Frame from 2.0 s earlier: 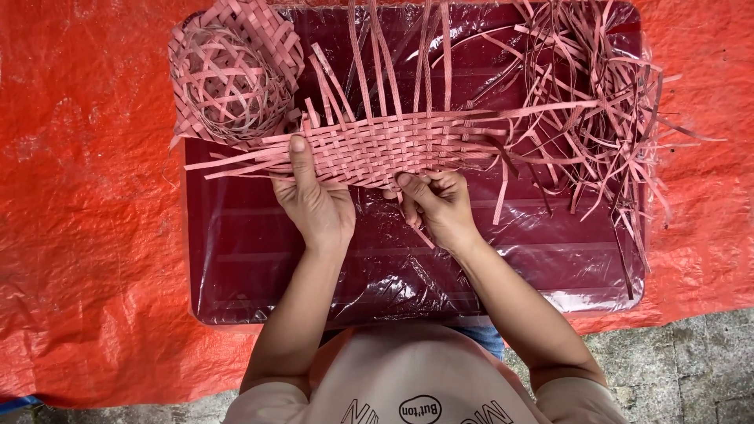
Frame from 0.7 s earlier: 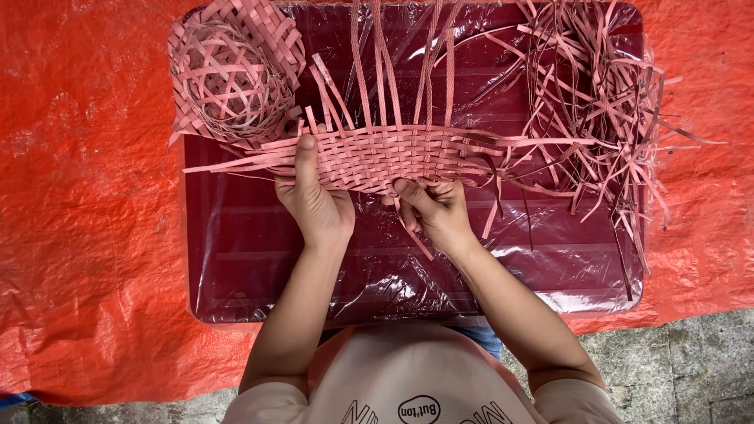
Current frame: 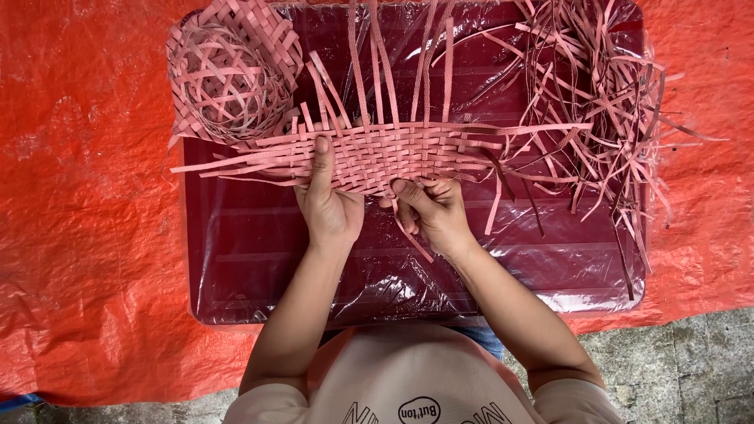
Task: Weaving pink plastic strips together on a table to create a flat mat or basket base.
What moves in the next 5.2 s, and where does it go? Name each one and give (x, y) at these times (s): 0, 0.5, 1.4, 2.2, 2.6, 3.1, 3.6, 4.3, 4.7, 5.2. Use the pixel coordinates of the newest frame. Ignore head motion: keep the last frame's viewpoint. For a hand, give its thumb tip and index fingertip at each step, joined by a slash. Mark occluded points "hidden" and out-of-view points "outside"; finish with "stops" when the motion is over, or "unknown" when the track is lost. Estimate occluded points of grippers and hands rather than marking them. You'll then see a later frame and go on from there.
flat woven pink strip mat: (375, 157) (377, 156) (358, 147) (380, 156) (384, 155) (441, 179) (411, 217) (418, 209) stops
left hand: (324, 150)/(310, 138) (327, 151)/(312, 141) (382, 173)/(371, 151) (399, 185)/(391, 164) (404, 186)/(402, 167) (164, 237)/(227, 123) (398, 208)/(405, 165) (437, 225)/(422, 154) stops
right hand: (392, 177)/(408, 210) (393, 178)/(410, 209) (445, 160)/(434, 160) (457, 152)/(467, 162) (461, 145)/(472, 158) (513, 147)/(525, 164) (444, 176)/(446, 173) (470, 199)/(481, 191) (486, 200)/(508, 206) (443, 191)/(447, 167)

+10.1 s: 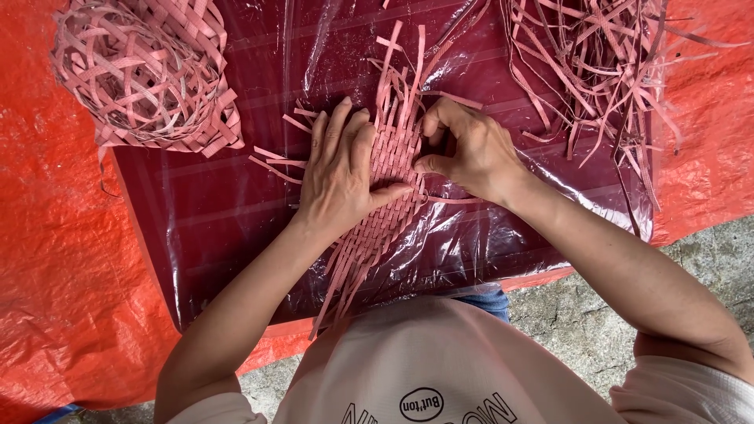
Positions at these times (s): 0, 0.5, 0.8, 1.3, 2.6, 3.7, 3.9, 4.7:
left hand: (414, 186)/(374, 131) (414, 186)/(370, 133) (414, 186)/(370, 139) (410, 185)/(368, 143) (411, 184)/(378, 136) (414, 188)/(391, 125) stops
right hand: (419, 170)/(430, 136) (414, 171)/(414, 154) (412, 168)/(409, 161) (412, 172)/(403, 134) (409, 168)/(401, 128) (414, 153)/(417, 134) (414, 150)/(415, 141) (431, 141)/(425, 129)

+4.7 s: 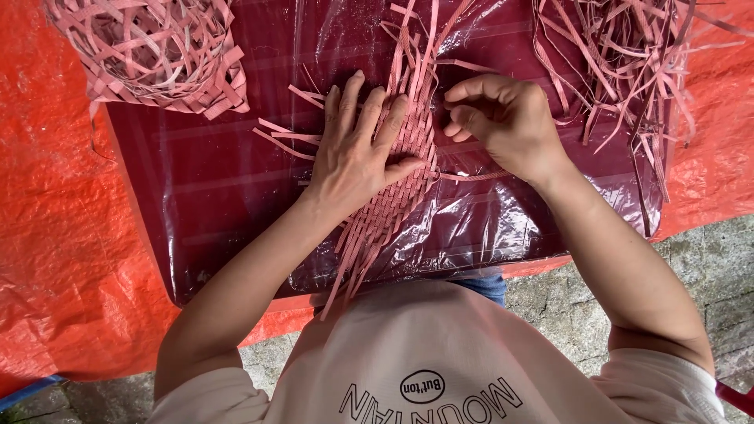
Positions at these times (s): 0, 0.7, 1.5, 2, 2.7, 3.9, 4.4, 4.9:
right hand: (453, 114)/(448, 100) (442, 97)/(437, 87) (422, 87)/(416, 96) (434, 83)/(425, 87) (421, 74)/(430, 62) (432, 76)/(428, 76) (426, 74)/(438, 71) (419, 75)/(430, 74)

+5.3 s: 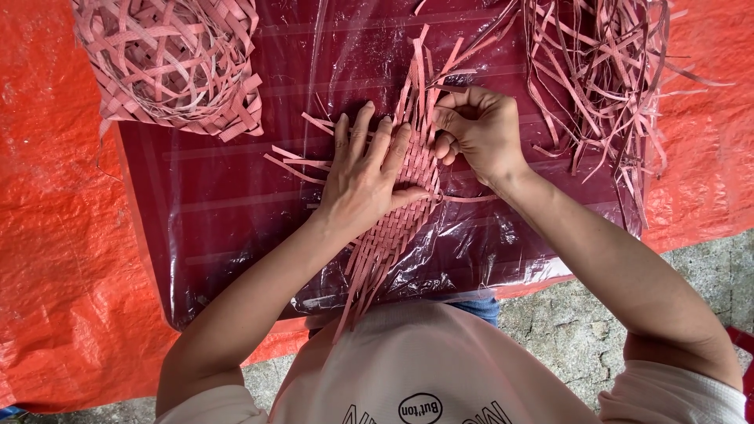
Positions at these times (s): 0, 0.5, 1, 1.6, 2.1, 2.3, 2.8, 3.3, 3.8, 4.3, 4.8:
left hand: (431, 193)/(408, 129) (430, 192)/(407, 127) (432, 192)/(406, 129) (430, 192)/(414, 130) (429, 192)/(421, 132) stops
right hand: (432, 111)/(439, 111) (426, 130)/(429, 124) (430, 126)/(436, 120) (427, 125)/(434, 127) (432, 128)/(428, 120) (432, 133)/(428, 122) (430, 128)/(428, 112) (411, 116)/(423, 129) (424, 120)/(421, 107) (424, 116)/(421, 106) (442, 68)/(448, 63)

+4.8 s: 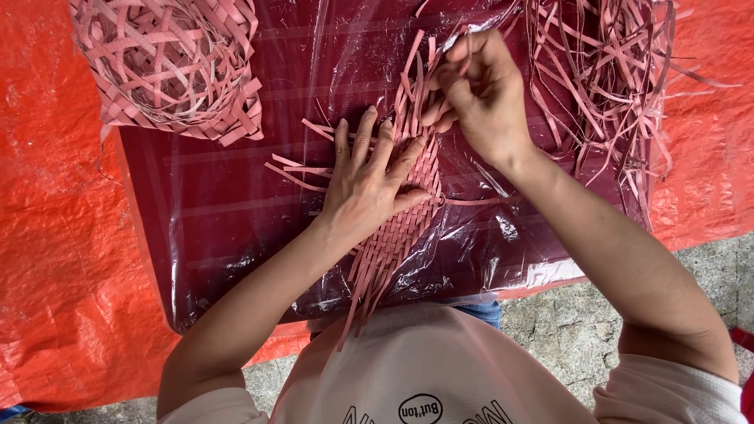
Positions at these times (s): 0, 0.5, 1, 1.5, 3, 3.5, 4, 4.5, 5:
right hand: (443, 71)/(450, 66) (441, 86)/(440, 88) (438, 91)/(432, 92) (443, 93)/(444, 86) (432, 120)/(445, 106) (431, 130)/(420, 126) (433, 125)/(457, 106) (437, 113)/(425, 108) (430, 121)/(432, 123)

